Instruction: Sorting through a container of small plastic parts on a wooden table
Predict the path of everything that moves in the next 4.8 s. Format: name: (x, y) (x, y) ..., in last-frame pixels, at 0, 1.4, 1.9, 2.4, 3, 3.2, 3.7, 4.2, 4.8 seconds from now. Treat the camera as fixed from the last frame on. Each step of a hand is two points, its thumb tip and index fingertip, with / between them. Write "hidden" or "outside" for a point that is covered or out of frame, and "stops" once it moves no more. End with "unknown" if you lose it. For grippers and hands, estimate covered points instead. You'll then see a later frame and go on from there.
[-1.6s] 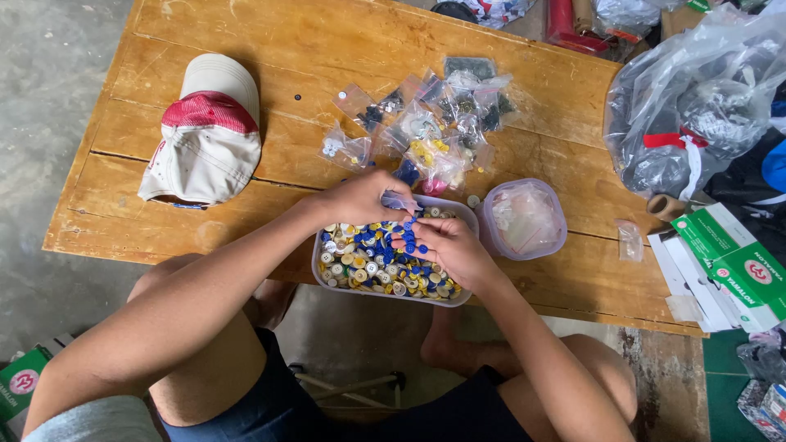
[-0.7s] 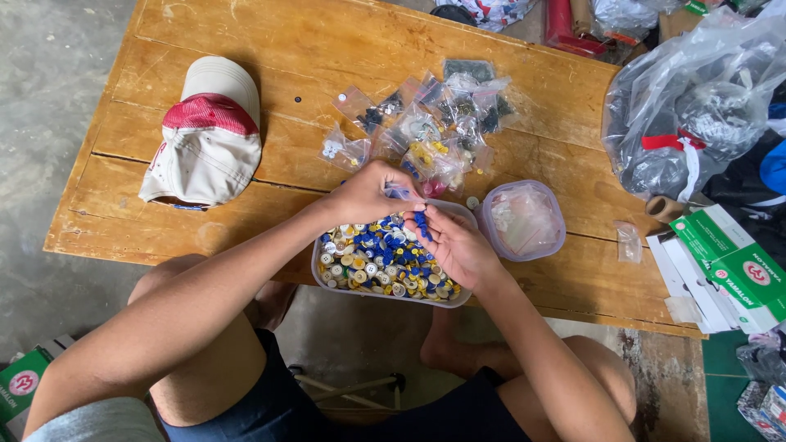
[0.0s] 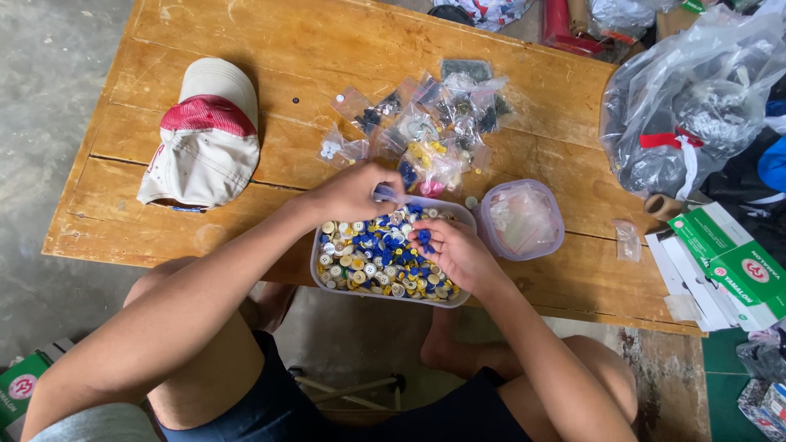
small clear zip bag: (389, 195) (394, 238) (394, 235) (395, 227) (380, 216) (381, 219) (385, 221) (391, 212) (391, 200)
handful of blue buttons: (424, 239) (447, 225) (442, 224) (450, 231) hidden hidden hidden hidden (411, 213)
left hand: (394, 206)/(397, 206) (393, 253)/(400, 239) (387, 243)/(397, 234) (399, 235)/(401, 234) (379, 230)/(386, 225) (381, 231)/(387, 228) (388, 234)/(392, 228) (406, 230)/(408, 223) (409, 227)/(409, 211)
right hand: (426, 221)/(411, 222) (444, 207)/(444, 217) (439, 205)/(427, 186) (444, 212)/(429, 202) (402, 260)/(408, 250) (407, 258)/(405, 248) (405, 253)/(401, 246) (403, 234)/(405, 233) (411, 223)/(404, 221)

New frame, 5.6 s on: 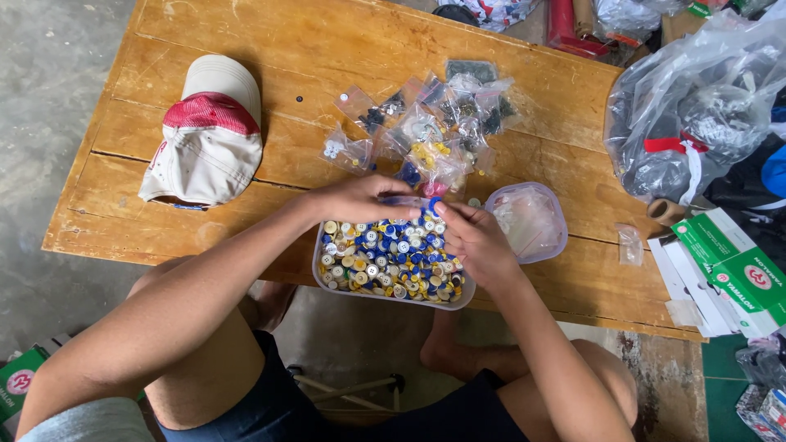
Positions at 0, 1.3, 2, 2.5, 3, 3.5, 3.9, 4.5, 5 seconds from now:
small clear zip bag: (403, 201) (414, 220) (418, 223) (425, 210) (384, 212) (384, 224) (386, 225) (403, 217) (395, 224)
left hand: (418, 213)/(417, 210) (436, 250)/(421, 224) (438, 246)/(423, 223) (449, 229)/(442, 207) (408, 221)/(402, 228) (402, 236)/(391, 237) (396, 240)/(393, 230) (409, 232)/(417, 223) (399, 231)/(416, 220)
right hand: (437, 209)/(427, 205) (446, 215)/(433, 191) (444, 223)/(437, 193) (451, 213)/(440, 189) (421, 255)/(420, 248) (412, 254)/(399, 241) (408, 249)/(396, 233) (421, 241)/(424, 224) (429, 243)/(424, 240)

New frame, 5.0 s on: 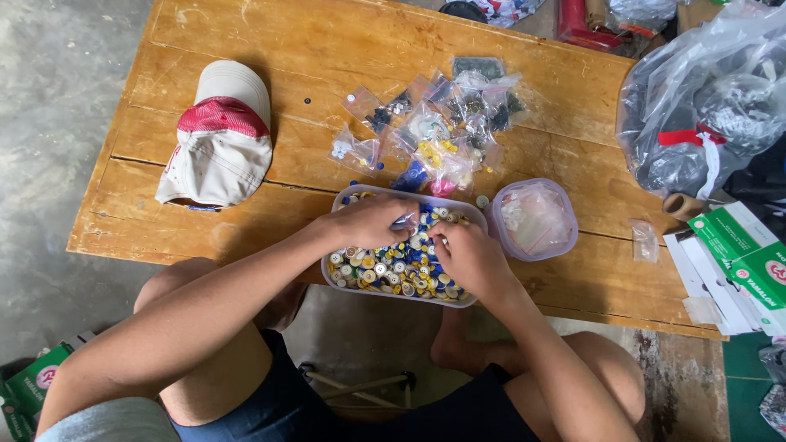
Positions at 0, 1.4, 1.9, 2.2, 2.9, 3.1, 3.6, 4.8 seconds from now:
small clear zip bag: (403, 222) (408, 185) (404, 170) (401, 181) (401, 210) (403, 207) (403, 182) (403, 180)
handful of blue buttons: hidden hidden hidden hidden (411, 229) (411, 225) (418, 218) (431, 205)
left hand: (406, 229)/(423, 218) (415, 201)/(413, 196) (415, 189)/(416, 179) (417, 179)/(415, 179) (396, 229)/(412, 195) (402, 228)/(412, 202) (412, 209)/(415, 197) (418, 195)/(415, 189)
right hand: (437, 240)/(432, 238) (422, 262)/(419, 258) (423, 244)/(420, 235) (413, 237)/(411, 220) (406, 235)/(404, 224) (409, 230)/(405, 219) (421, 207)/(410, 201) (441, 212)/(426, 193)

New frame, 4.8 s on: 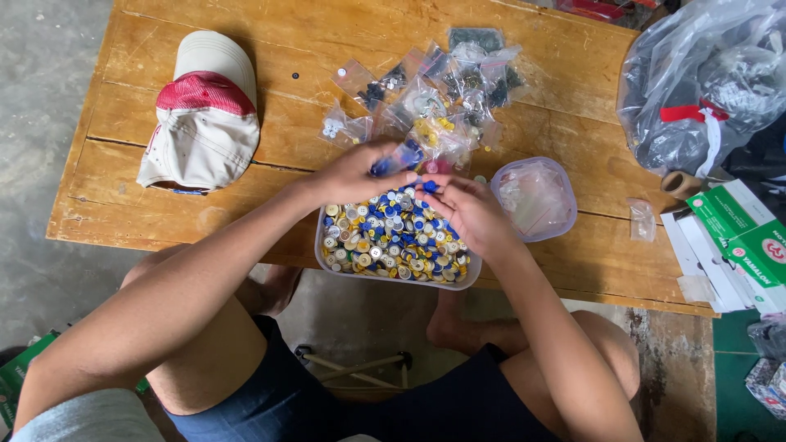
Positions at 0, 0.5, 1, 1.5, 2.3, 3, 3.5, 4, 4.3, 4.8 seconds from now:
small clear zip bag: (398, 160) (408, 192) (411, 195) (402, 169) (382, 207) (383, 201) (389, 213) (389, 207) (389, 206) (390, 188)
handful of blue buttons: hidden hidden hidden hidden hidden hidden (404, 228) (405, 222) (405, 218) (406, 212)
left hand: (414, 175)/(410, 169) (423, 218)/(419, 195) (430, 216)/(421, 196) (422, 180)/(419, 175) (382, 221)/(391, 207) (379, 216)/(389, 201) (386, 229)/(393, 208) (390, 223)/(396, 207) (394, 227)/(398, 208) (400, 208)/(405, 194)
right hand: (437, 193)/(422, 173) (446, 193)/(430, 170) (435, 191)/(416, 172) (436, 178)/(430, 165) (447, 223)/(437, 216) (405, 235)/(388, 217) (403, 239)/(399, 228) (410, 229)/(401, 223) (399, 218)/(392, 213) (409, 202)/(401, 198)

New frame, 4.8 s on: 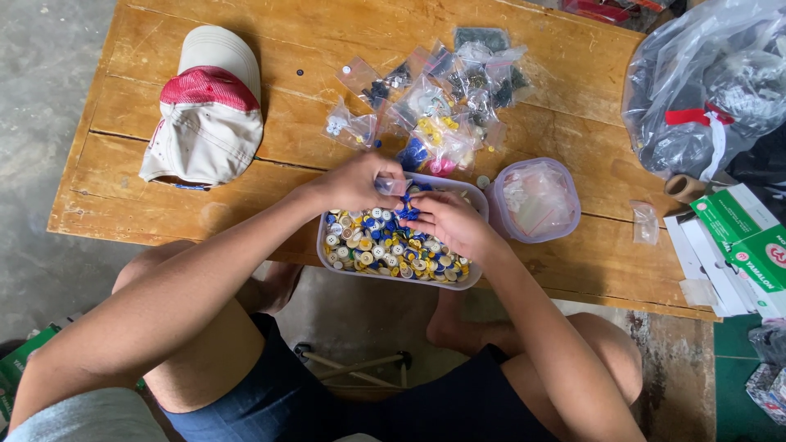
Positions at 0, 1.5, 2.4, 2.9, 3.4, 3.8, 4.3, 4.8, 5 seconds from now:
small clear zip bag: (392, 187) (392, 202) (389, 179) (388, 183) (387, 176) (388, 172) (390, 163) stops
handful of blue buttons: (408, 211) (412, 209) (411, 206) (415, 201) (417, 199) (421, 196) (428, 190) stops
left hand: (402, 207)/(408, 193) (398, 217)/(410, 206) (401, 196)/(403, 188) (399, 201)/(399, 193) (400, 197)/(399, 182) (409, 197)/(403, 188) (412, 190)/(409, 182) stops
right hand: (411, 201)/(403, 197) (417, 205)/(408, 196) (417, 200)/(404, 191) (422, 199)/(403, 185) (425, 195)/(403, 180) (428, 195)/(410, 179) (436, 189)/(419, 170) (433, 188)/(416, 168) (439, 184)/(425, 165)

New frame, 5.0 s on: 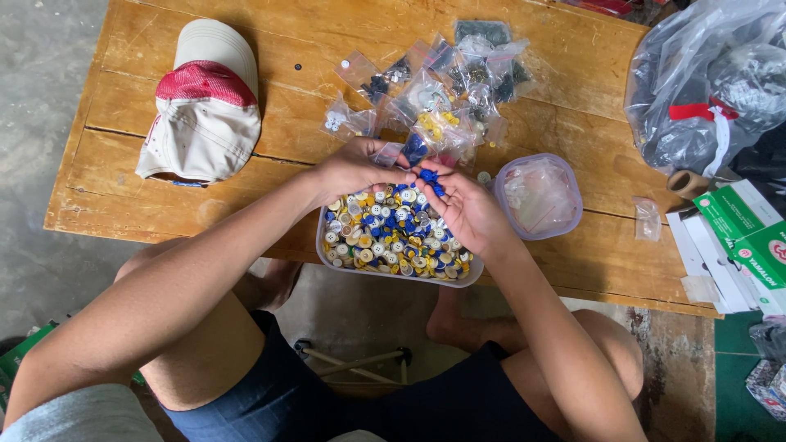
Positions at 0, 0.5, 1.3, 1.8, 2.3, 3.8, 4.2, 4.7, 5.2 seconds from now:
small clear zip bag: (388, 155) (388, 161) (404, 201) (403, 198) (405, 197) (411, 193) (415, 207) (417, 201) (417, 200)
handful of blue buttons: (431, 182) (432, 183) (422, 204) (421, 204) (421, 205) (454, 193) (445, 194) (438, 194) (436, 193)
left hand: (412, 179)/(408, 171) (401, 179)/(406, 167) (405, 212)/(427, 194) (398, 195)/(427, 195) (395, 199)/(421, 192) (431, 210)/(421, 201) (428, 233)/(419, 202) (431, 223)/(421, 196) (429, 225)/(417, 198)
right hand: (440, 179)/(426, 159) (440, 175)/(423, 160) (423, 196)/(412, 186) (421, 195)/(416, 187) (422, 197)/(410, 184) (451, 184)/(437, 161) (449, 196)/(434, 169) (446, 202)/(442, 169) (442, 205)/(440, 172)

